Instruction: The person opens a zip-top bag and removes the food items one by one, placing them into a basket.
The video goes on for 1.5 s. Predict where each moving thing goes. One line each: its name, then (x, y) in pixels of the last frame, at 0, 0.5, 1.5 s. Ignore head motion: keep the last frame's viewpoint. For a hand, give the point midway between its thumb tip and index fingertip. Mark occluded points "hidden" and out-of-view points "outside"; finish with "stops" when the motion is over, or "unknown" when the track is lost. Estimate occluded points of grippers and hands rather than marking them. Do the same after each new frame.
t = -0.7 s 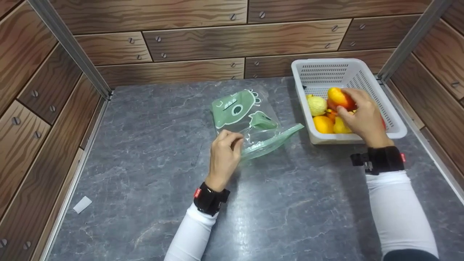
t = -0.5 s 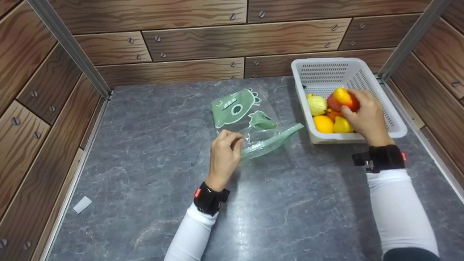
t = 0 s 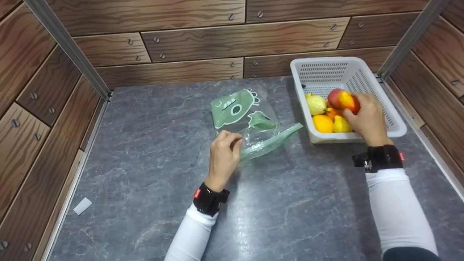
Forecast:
red and yellow mango: (349, 102) (338, 104) hidden
right hand: (352, 106) (350, 113) (322, 105)

